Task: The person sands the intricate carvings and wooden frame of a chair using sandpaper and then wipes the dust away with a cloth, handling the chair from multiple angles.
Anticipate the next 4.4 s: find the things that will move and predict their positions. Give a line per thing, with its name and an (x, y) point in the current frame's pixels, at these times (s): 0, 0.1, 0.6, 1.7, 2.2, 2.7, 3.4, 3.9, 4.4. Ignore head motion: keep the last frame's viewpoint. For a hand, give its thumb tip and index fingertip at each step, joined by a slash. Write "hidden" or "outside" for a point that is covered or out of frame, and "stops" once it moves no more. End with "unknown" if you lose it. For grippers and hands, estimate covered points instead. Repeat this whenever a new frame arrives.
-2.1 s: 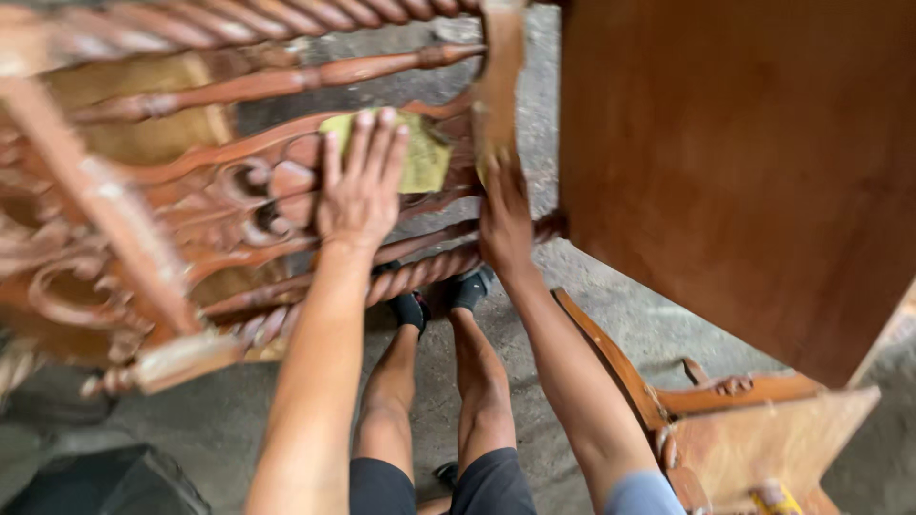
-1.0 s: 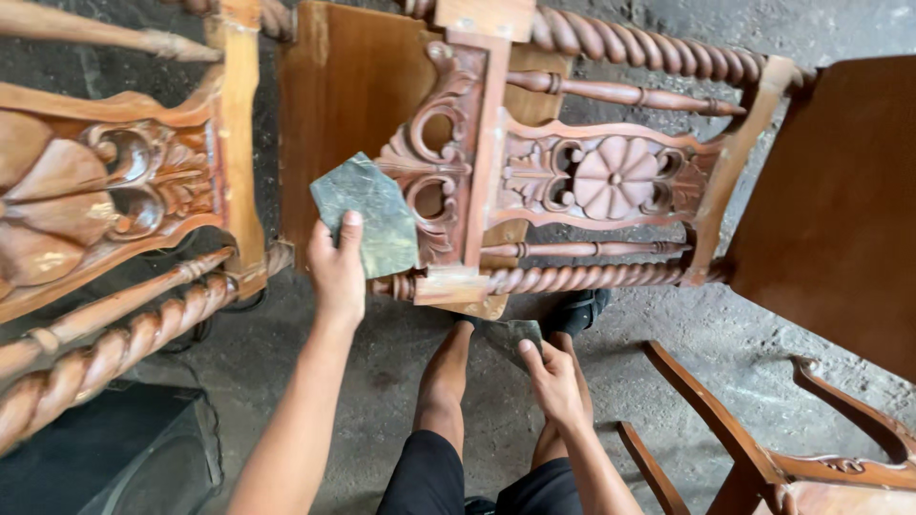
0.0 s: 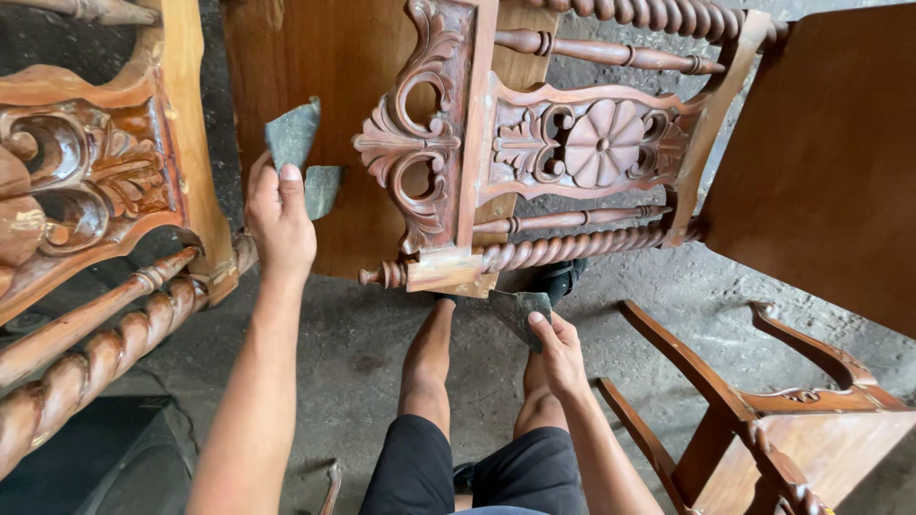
larger yellow and gray sandpaper piece: (292, 137) (280, 136) (465, 216) outside (514, 2) (513, 18) (524, 5) stops
small folded yellow and gray sandpaper piece: (521, 315) (525, 313) (529, 295) (622, 71) (613, 71) (612, 24) (625, 3) (629, 47) (630, 52)
left hand: (286, 170)/(290, 165) (271, 171)/(274, 158) (461, 241)/(463, 225) (542, 46)/(539, 12) (543, 53)/(532, 37) (543, 61)/(532, 45) (550, 55)/(538, 42) stops
right hand: (534, 316)/(519, 314) (537, 316)/(521, 314) (560, 291)/(531, 281) (620, 95)/(629, 71) (601, 84)/(626, 46) (594, 70)/(615, 36) (604, 45)/(631, 8) (612, 82)/(638, 50) (608, 84)/(637, 48)

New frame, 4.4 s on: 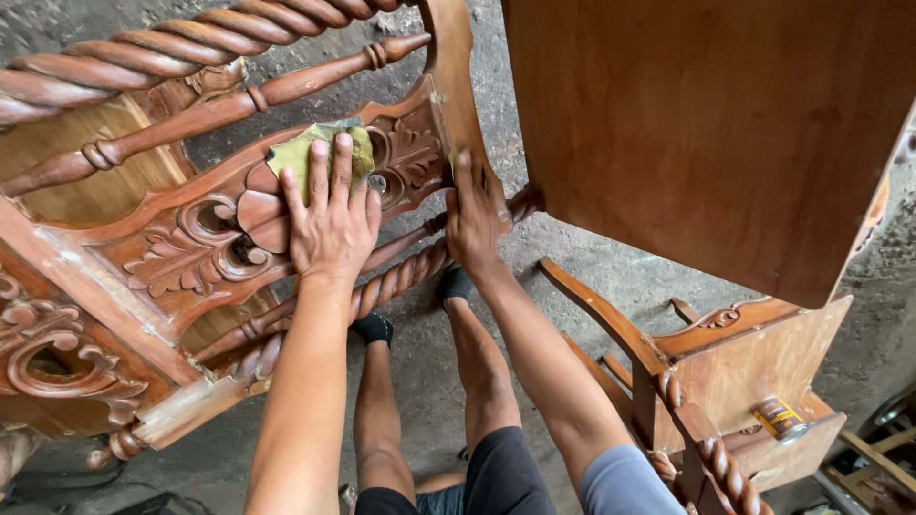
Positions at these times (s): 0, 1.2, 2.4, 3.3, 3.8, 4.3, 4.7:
larger yellow and gray sandpaper piece: (321, 157) (326, 179) (308, 160) (303, 170) (297, 169) (268, 153) (418, 239)
small folded yellow and gray sandpaper piece: (462, 163) (428, 105) (460, 173) (427, 100) (416, 29) hidden hidden
left hand: (375, 198)/(361, 184) (373, 203)/(364, 185) (364, 195)/(348, 181) (357, 206)/(343, 191) (352, 205)/(340, 191) (332, 191)/(316, 153) (441, 287)/(437, 239)
right hand: (455, 199)/(465, 161) (433, 152)/(435, 112) (460, 216)/(468, 185) (435, 146)/(437, 105) (423, 75)/(423, 22) (489, 218)/(495, 186) (503, 273)/(508, 246)

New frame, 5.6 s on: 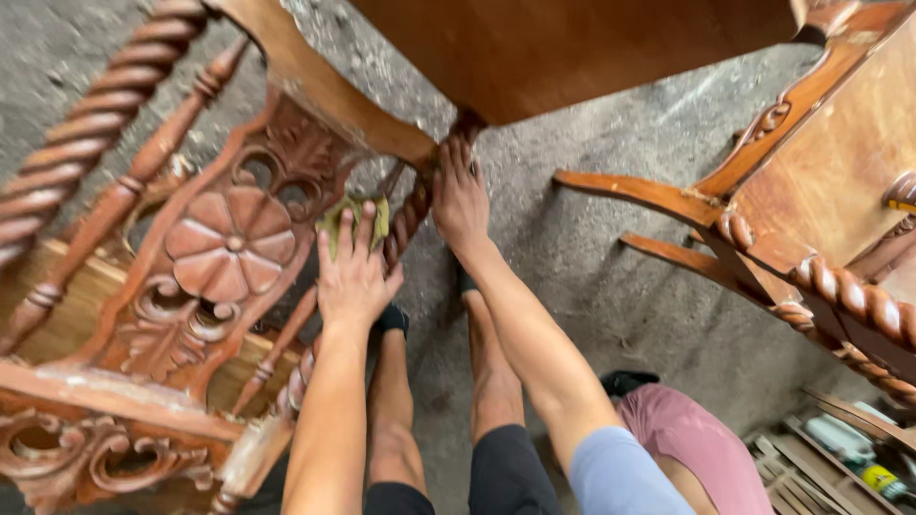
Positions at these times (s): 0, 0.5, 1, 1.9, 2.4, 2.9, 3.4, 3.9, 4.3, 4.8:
larger yellow and gray sandpaper piece: (353, 223) (357, 217) (355, 211) (353, 211) (354, 213) (361, 213) (360, 200) (350, 199) stops
small folded yellow and gray sandpaper piece: (448, 153) (441, 178) (434, 205) (439, 148) (440, 149) (450, 176) (447, 159) (427, 200) (412, 193) (403, 180)
left hand: (399, 271)/(386, 224) (395, 262)/(382, 218) (392, 259)/(380, 224) (387, 256)/(376, 224) (390, 257)/(379, 223) (392, 255)/(384, 215) (393, 255)/(384, 218) (387, 261)/(377, 214) (385, 258)/(374, 211) (383, 258)/(369, 211)
right hand: (435, 190)/(443, 158) (438, 180)/(446, 148) (450, 203)/(452, 175) (426, 178)/(433, 147) (428, 176)/(434, 144) (438, 186)/(450, 153) (441, 185)/(448, 154) (433, 219)/(440, 188) (422, 231)/(418, 197) (400, 208)/(390, 180)

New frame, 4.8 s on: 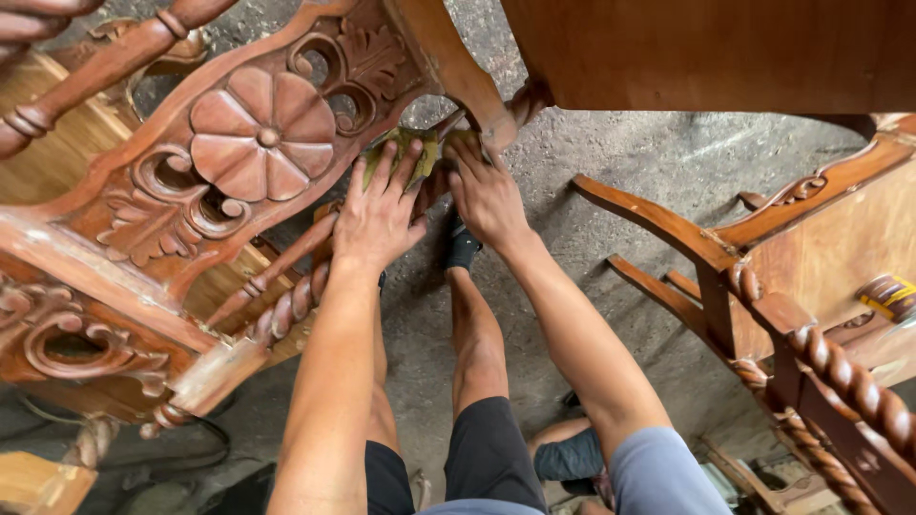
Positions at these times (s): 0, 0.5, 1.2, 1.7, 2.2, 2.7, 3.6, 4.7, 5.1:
larger yellow and gray sandpaper piece: (401, 157) (394, 154) (392, 145) (384, 145) (392, 108) (329, 128) (337, 103) (336, 91) (341, 88)
small folded yellow and gray sandpaper piece: (462, 146) (460, 152) (462, 140) (458, 166) (446, 169) (476, 127) hidden hidden (441, 203)
left hand: (419, 222)/(417, 170) (413, 224)/(419, 168) (408, 215)/(410, 172) (407, 211)/(405, 167) (419, 188)/(415, 133) (365, 167)/(330, 102) (369, 156)/(333, 83) (367, 146)/(333, 74) (366, 140)/(331, 66)
right hand: (451, 174)/(448, 143) (450, 185)/(451, 163) (447, 180)/(446, 146) (455, 205)/(455, 170) (435, 204)/(433, 174) (438, 156)/(443, 131) (444, 127)/(451, 108) (423, 157)/(424, 127) (433, 231)/(433, 201)

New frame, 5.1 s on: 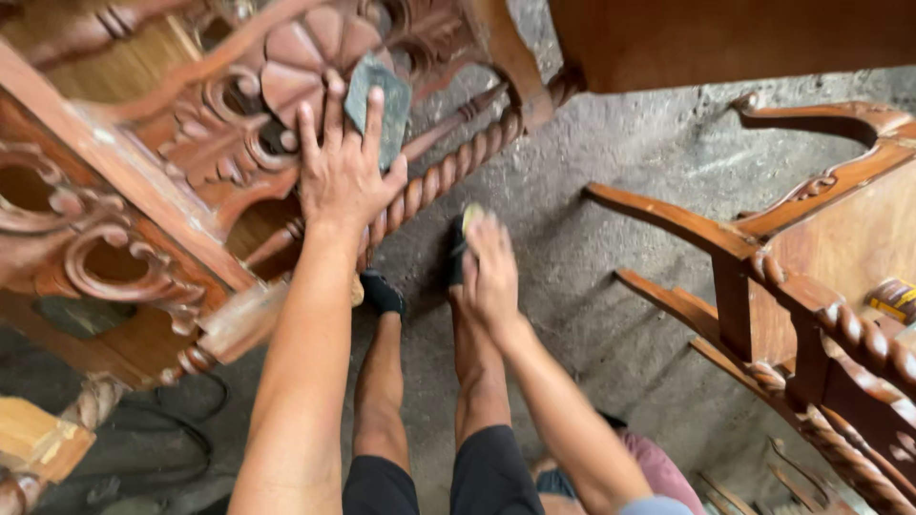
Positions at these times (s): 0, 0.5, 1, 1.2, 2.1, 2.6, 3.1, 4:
larger yellow and gray sandpaper piece: (378, 109) (374, 120) (380, 110) (342, 161) (334, 225) (334, 206) (301, 224) (250, 180)
small folded yellow and gray sandpaper piece: (471, 220) (485, 138) (437, 231) (418, 267) (424, 262) hidden hidden hidden
left hand: (398, 159)/(370, 87) (397, 164)/(367, 95) (395, 153)/(375, 96) (356, 202)/(354, 169) (356, 237)/(349, 201) (349, 219)/(345, 191) (340, 237)/(333, 205) (273, 208)/(262, 170)
right hand: (462, 248)/(463, 219) (448, 154)/(453, 139) (422, 185)/(427, 158) (427, 279)/(422, 249) (424, 280)/(416, 253) (383, 178)/(382, 151) (386, 173)/(385, 147) (401, 191)/(407, 190)

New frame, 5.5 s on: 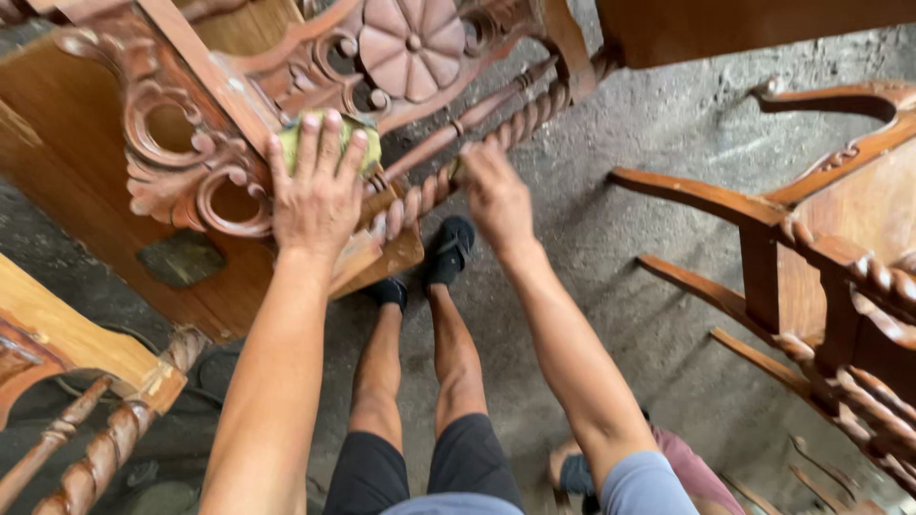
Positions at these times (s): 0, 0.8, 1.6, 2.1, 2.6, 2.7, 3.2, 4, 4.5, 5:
larger yellow and gray sandpaper piece: (329, 147) (328, 127) (324, 146) (330, 152) (321, 143) (321, 148) (318, 150) (305, 143) (309, 147) (303, 140)
small folded yellow and gray sandpaper piece: (458, 169) (446, 148) (479, 189) (458, 159) (470, 184) (483, 157) (466, 149) (540, 114) (562, 108) (543, 83)
left hand: (364, 175)/(366, 131) (357, 168)/(367, 120) (354, 173)/(358, 132) (350, 171)/(362, 132) (348, 167)/(355, 129) (349, 170)/(355, 130) (345, 177)/(354, 132) (337, 183)/(347, 136) (340, 180)/(351, 131) (333, 178)/(344, 128)
right hand: (477, 177)/(470, 151) (444, 162)/(447, 157) (478, 210)/(468, 182) (457, 163)/(464, 165) (472, 201)/(464, 170) (478, 180)/(474, 157) (467, 157)/(469, 138) (533, 135)/(535, 103) (559, 129)/(567, 87) (513, 130)/(512, 94)

